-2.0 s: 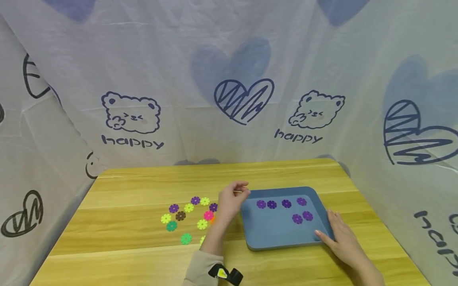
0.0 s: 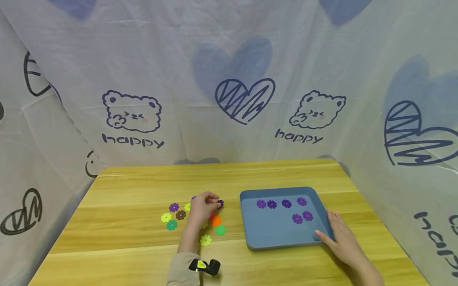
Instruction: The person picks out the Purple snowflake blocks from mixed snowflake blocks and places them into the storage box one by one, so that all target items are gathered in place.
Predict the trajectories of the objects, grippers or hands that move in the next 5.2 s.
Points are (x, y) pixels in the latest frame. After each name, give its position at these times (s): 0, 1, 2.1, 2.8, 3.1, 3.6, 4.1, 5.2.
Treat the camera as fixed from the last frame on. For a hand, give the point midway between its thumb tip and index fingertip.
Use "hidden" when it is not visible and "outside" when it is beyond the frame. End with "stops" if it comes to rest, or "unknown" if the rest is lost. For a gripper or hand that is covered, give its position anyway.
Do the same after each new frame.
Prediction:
purple snowflake block: (220, 204) (271, 207) (281, 219) stops
purple snowflake block: (194, 199) (194, 199) (194, 199) (194, 199) (194, 199) (195, 199) (196, 200) (235, 194)
left hand: (219, 198) (264, 203) (270, 209) (232, 188) (210, 186) (198, 193) (199, 193) (233, 191)

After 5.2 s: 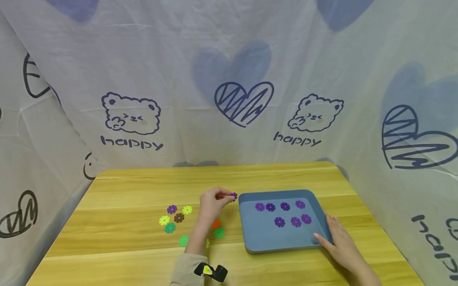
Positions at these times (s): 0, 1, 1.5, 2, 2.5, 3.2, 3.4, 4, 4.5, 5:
purple snowflake block: (233, 196) (264, 219) (265, 223) stops
purple snowflake block: (172, 209) (172, 209) (172, 209) (172, 209) (172, 209) (173, 209) (172, 208) (174, 209) (184, 202) (214, 197)
left hand: (231, 193) (259, 212) (260, 211) (243, 197) (203, 185) (172, 201) (174, 203) (174, 203) (185, 196) (212, 191)

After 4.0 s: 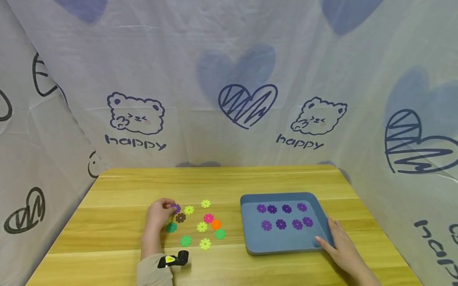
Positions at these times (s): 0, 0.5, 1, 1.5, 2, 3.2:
purple snowflake block: (176, 209) (186, 202) (216, 198) (250, 208) (258, 210) (257, 220)
left hand: (176, 203) (187, 196) (214, 192) (244, 202) (252, 204) (249, 207)

